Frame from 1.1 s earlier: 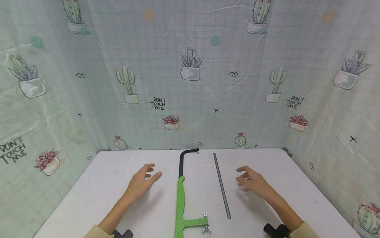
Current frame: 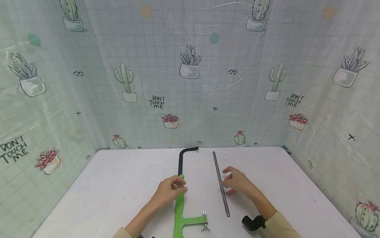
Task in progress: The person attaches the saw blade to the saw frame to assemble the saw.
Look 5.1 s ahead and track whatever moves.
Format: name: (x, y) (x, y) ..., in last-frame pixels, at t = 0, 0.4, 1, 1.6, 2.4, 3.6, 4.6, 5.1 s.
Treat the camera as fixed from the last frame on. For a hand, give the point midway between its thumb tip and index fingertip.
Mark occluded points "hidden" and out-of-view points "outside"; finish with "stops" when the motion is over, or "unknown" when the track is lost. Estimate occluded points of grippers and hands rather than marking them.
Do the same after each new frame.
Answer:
gray metal saw blade: (221, 184) (221, 184) (220, 183) (220, 183) (218, 181) (210, 179) (206, 179) (206, 179)
left hand: (185, 188) (193, 204) (196, 223) stops
right hand: (221, 179) (219, 180) (219, 183) (219, 181) (218, 178) (208, 178) stops

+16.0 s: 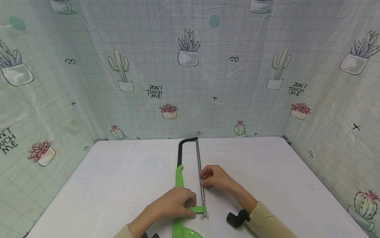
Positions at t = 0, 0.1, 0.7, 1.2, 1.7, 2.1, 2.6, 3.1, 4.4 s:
right hand: (201, 181) (201, 181) (202, 181) (206, 194) (211, 217) (208, 220) stops

